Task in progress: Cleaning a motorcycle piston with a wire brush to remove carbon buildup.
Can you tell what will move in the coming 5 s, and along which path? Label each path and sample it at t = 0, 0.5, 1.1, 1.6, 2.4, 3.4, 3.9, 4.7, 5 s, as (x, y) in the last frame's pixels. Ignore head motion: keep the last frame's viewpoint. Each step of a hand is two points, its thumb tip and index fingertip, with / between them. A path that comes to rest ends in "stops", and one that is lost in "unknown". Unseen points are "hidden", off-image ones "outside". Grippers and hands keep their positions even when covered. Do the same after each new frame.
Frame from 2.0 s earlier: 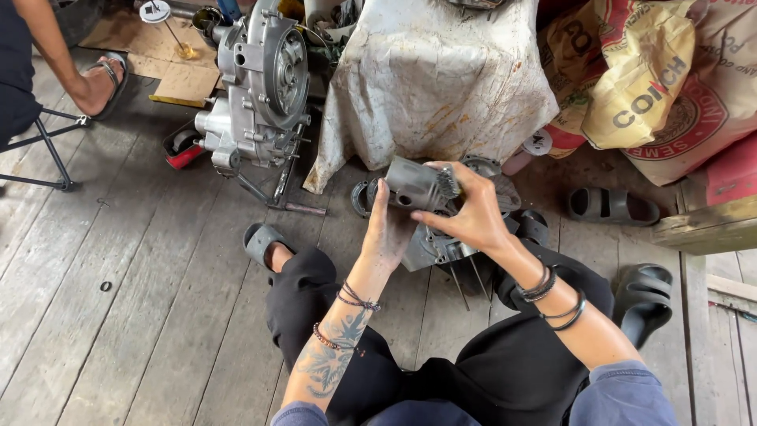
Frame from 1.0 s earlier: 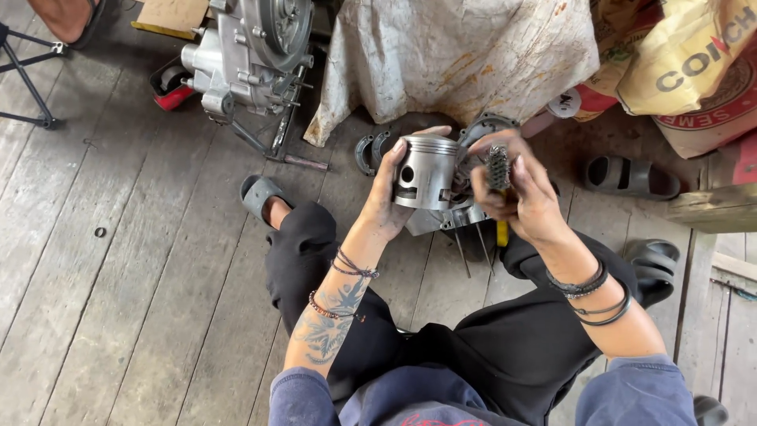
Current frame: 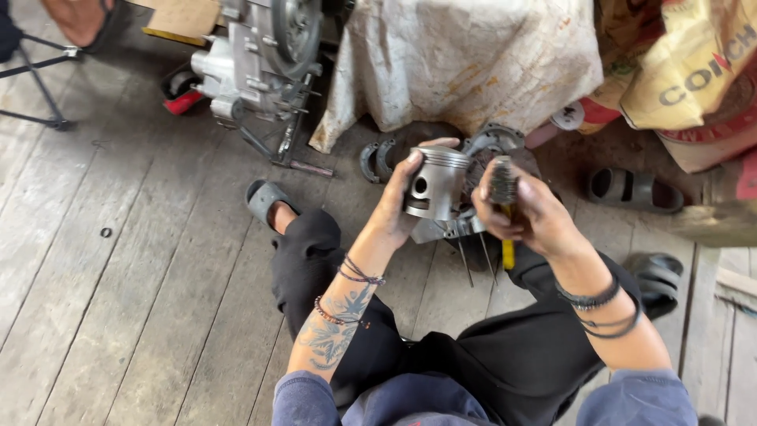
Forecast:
silver metal piston: (435, 183) (437, 179) (430, 176) (432, 177) (433, 180) (426, 177) (428, 174) (410, 174) (410, 177)
yellow-handled wire brush: (505, 211) (514, 167) (501, 178) (509, 161) (503, 164) (510, 162) (491, 184) (494, 180) (501, 177)
left hand: (416, 152)/(452, 135) (431, 159)/(443, 128) (438, 169)/(435, 133) (438, 170)/(436, 128) (447, 173)/(441, 142) (437, 167)/(432, 140) (444, 169)/(429, 136) (401, 152)/(414, 132) (406, 167)/(413, 139)
right hand: (534, 182)/(482, 192) (480, 178)/(486, 161) (451, 213)/(472, 174) (482, 180)/(493, 153) (470, 189)/(484, 161) (475, 186)/(490, 167) (459, 215)/(475, 190) (457, 215)/(470, 186) (458, 200)/(480, 184)

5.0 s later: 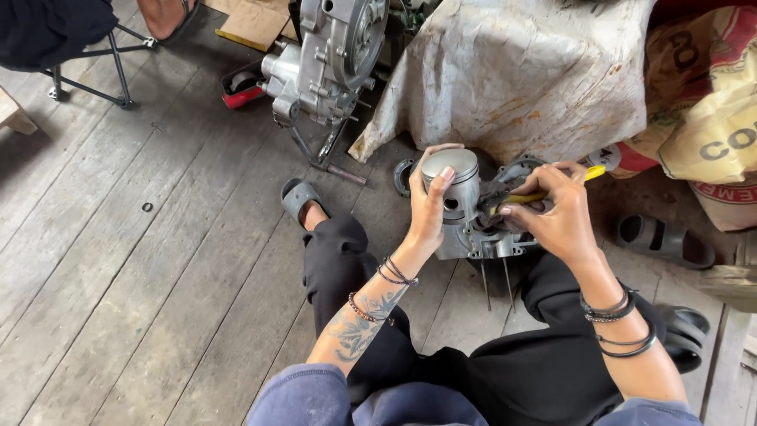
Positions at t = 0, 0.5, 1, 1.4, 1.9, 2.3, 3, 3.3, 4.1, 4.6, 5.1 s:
yellow-handled wire brush: (541, 194) (545, 191) (534, 193) (528, 195) (525, 198) (516, 211) (527, 209) (524, 217) (525, 215) (528, 210) (530, 209)
left hand: (453, 171)/(460, 149) (456, 172)/(462, 148) (454, 170)/(467, 151) (448, 174)/(472, 149) (433, 169)/(464, 148) (428, 172)/(464, 153) (432, 174)/(474, 156) (433, 177)/(471, 157) (428, 172)/(468, 155) (458, 177)/(465, 153) (464, 183)/(469, 161)
right hand: (495, 212)/(519, 198) (508, 209)/(526, 196) (504, 210)/(519, 195) (501, 212)/(521, 198) (496, 215)/(516, 199) (483, 232)/(506, 216) (499, 227)/(520, 211) (486, 246)/(513, 228) (487, 247)/(514, 225) (478, 239)/(506, 219) (477, 237)/(507, 219)

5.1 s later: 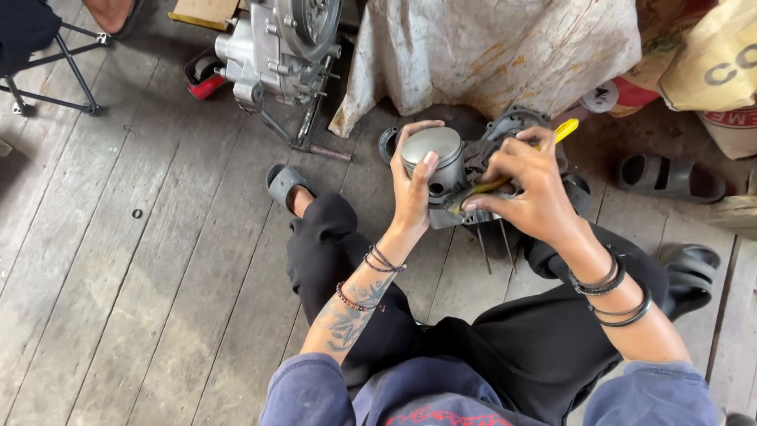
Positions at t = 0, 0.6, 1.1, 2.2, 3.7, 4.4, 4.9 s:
silver metal piston: (434, 161) (436, 158) (434, 160) (435, 161) (443, 185) (443, 177) (445, 173)
yellow-handled wire brush: (512, 172) (522, 160) (511, 168) (517, 157) (521, 153) (536, 144) (530, 158)
left hand: (435, 155)/(441, 127) (447, 158)/(443, 128) (448, 160)/(443, 128) (446, 159)/(446, 127) (429, 163)/(480, 116) (443, 167)/(460, 113) (451, 173)/(455, 118)
right hand: (459, 208)/(489, 185) (471, 195)/(496, 168) (465, 201)/(491, 174) (473, 189)/(497, 164) (490, 183)/(511, 162) (494, 169)/(521, 152) (484, 185)/(510, 165)

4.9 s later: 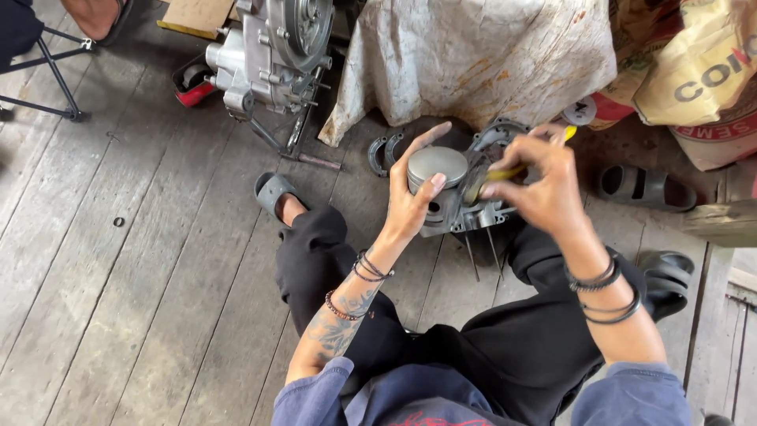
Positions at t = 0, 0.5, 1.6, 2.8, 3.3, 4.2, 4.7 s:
silver metal piston: (438, 181) (438, 182) (444, 192) (452, 153) (497, 156) (500, 178) (488, 179)
yellow-handled wire brush: (518, 167) (508, 173) (531, 154) (513, 152) (553, 156) (564, 162) (546, 190)
left hand: (443, 181)/(446, 128) (446, 183)/(449, 126) (411, 150)/(470, 132) (437, 152)/(432, 127) (490, 199)/(457, 119) (479, 211)/(464, 147) (465, 214)/(462, 145)
right hand: (475, 193)/(500, 173) (467, 207)/(493, 184) (513, 166)/(519, 155) (471, 183)/(492, 144) (514, 152)/(526, 124) (511, 224)/(520, 141) (505, 225)/(532, 129)

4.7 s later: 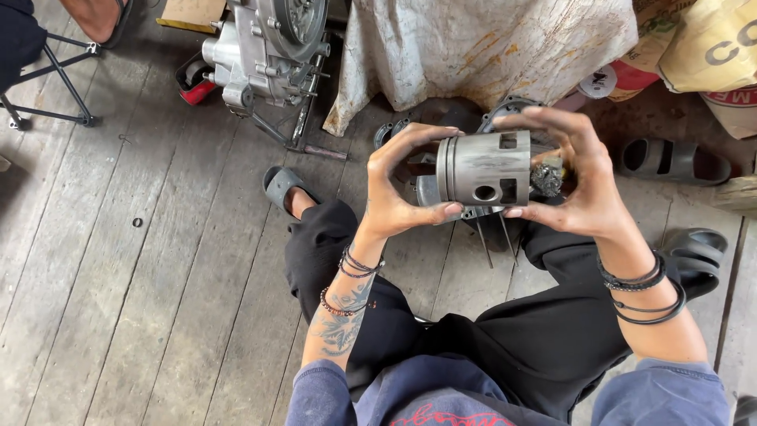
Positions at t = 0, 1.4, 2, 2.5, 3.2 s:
silver metal piston: (484, 168) (502, 175) stops
yellow-handled wire brush: (549, 176) (579, 158) (572, 177) (578, 188) (575, 182)
left hand: (460, 208)/(453, 133) (478, 222)/(461, 134) (478, 217)/(467, 148) (479, 223)/(476, 157) (483, 217)/(466, 144)
right hand: (506, 216)/(530, 111) (520, 209)/(533, 131) (512, 219)/(539, 142) (518, 228)/(547, 147) (519, 219)/(544, 139)

